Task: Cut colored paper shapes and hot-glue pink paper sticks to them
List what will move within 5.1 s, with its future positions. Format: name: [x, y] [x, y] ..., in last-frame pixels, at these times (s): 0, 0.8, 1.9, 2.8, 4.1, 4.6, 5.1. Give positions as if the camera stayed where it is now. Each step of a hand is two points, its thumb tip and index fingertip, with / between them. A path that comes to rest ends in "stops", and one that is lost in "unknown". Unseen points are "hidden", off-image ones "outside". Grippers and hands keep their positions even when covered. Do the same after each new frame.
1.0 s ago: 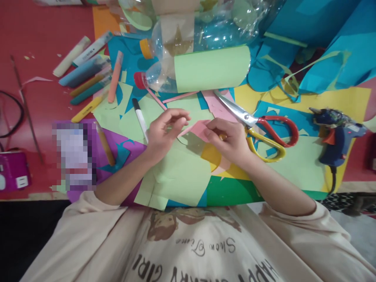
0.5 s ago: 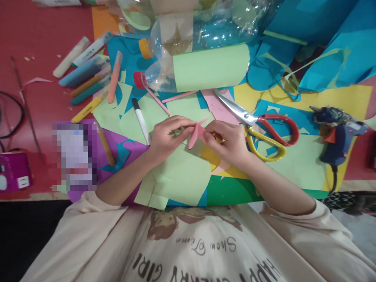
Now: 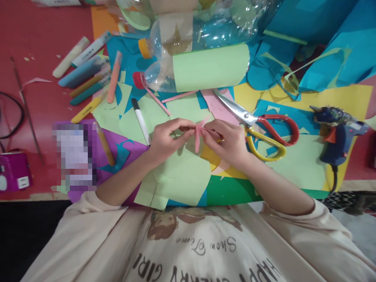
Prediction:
pink paper cutouts: [199, 133] [200, 128] [202, 125] [199, 128] [195, 138] stops
left hand: [197, 131]/[196, 129] [190, 131]/[186, 138] [193, 128]/[193, 129] [189, 127]/[187, 131] [196, 134]/[192, 138] stops
right hand: [204, 132]/[201, 137] [206, 135]/[202, 141] [204, 128]/[207, 133] [211, 120]/[207, 124] [196, 134]/[199, 135] [195, 137]/[197, 141] [193, 138]/[196, 141]

